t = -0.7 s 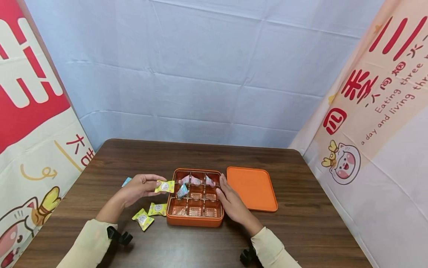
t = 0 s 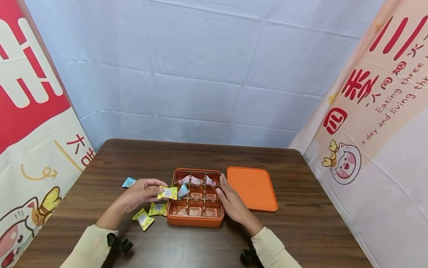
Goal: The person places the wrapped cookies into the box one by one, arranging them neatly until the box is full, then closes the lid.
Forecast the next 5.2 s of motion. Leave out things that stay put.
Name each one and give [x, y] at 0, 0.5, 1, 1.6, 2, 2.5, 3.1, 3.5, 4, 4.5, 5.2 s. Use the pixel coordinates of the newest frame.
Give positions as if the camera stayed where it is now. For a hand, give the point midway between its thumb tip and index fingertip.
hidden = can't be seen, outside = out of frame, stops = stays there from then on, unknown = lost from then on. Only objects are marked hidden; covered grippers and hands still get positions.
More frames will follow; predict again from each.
yellow wrapped cookie: [168, 193] [169, 194] [170, 198] [173, 201] [174, 202] [177, 203] [178, 203] [179, 205] [179, 205] stops
left hand: [170, 188] [171, 190] [174, 192] [177, 195] [179, 196] [183, 196] [183, 197] [184, 199] [183, 199] [183, 200] [179, 196]

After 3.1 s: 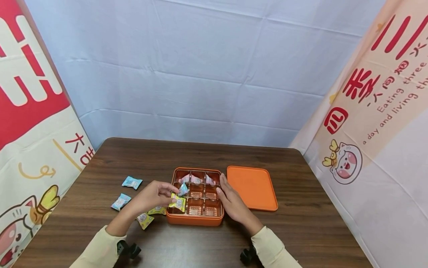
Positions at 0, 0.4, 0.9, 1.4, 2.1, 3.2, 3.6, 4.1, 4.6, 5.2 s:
left hand: [183, 197] [184, 198] [183, 198] [183, 199] [179, 196] [165, 192] [165, 193] [166, 198] [167, 203] [166, 209]

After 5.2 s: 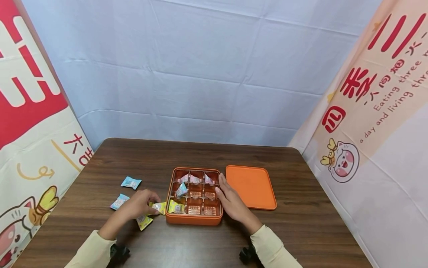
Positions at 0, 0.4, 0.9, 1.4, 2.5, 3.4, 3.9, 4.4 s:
yellow wrapped cookie: [158, 208] [158, 208] [157, 205] [157, 199] [156, 192] [161, 191] [165, 192] [169, 192]
left hand: [165, 209] [164, 208] [165, 205] [165, 197] [164, 188] [164, 187] [167, 188] [171, 188]

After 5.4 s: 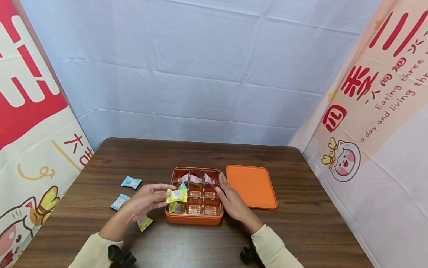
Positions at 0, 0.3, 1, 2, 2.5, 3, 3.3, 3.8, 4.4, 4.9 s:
yellow wrapped cookie: [177, 196] [179, 197] [183, 201] [189, 204] [190, 204] [190, 205] [191, 206] stops
left hand: [178, 190] [180, 191] [184, 194] [190, 198] stops

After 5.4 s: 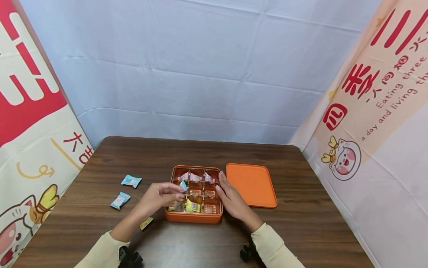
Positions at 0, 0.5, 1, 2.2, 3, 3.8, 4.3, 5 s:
left hand: [187, 193] [180, 195] [174, 196] [147, 203] [148, 212] stops

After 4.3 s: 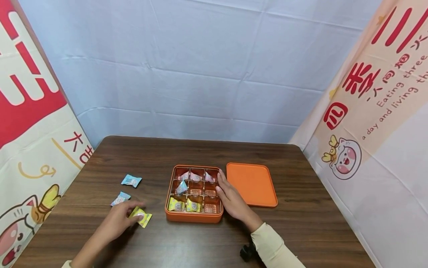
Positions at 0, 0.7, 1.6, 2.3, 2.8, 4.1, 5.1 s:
yellow wrapped cookie: [141, 217] [144, 216] [155, 206] [165, 202] [174, 202] [187, 197] [193, 197]
left hand: [150, 212] [149, 210] [155, 203] [164, 199] [173, 199] [186, 194] [193, 193]

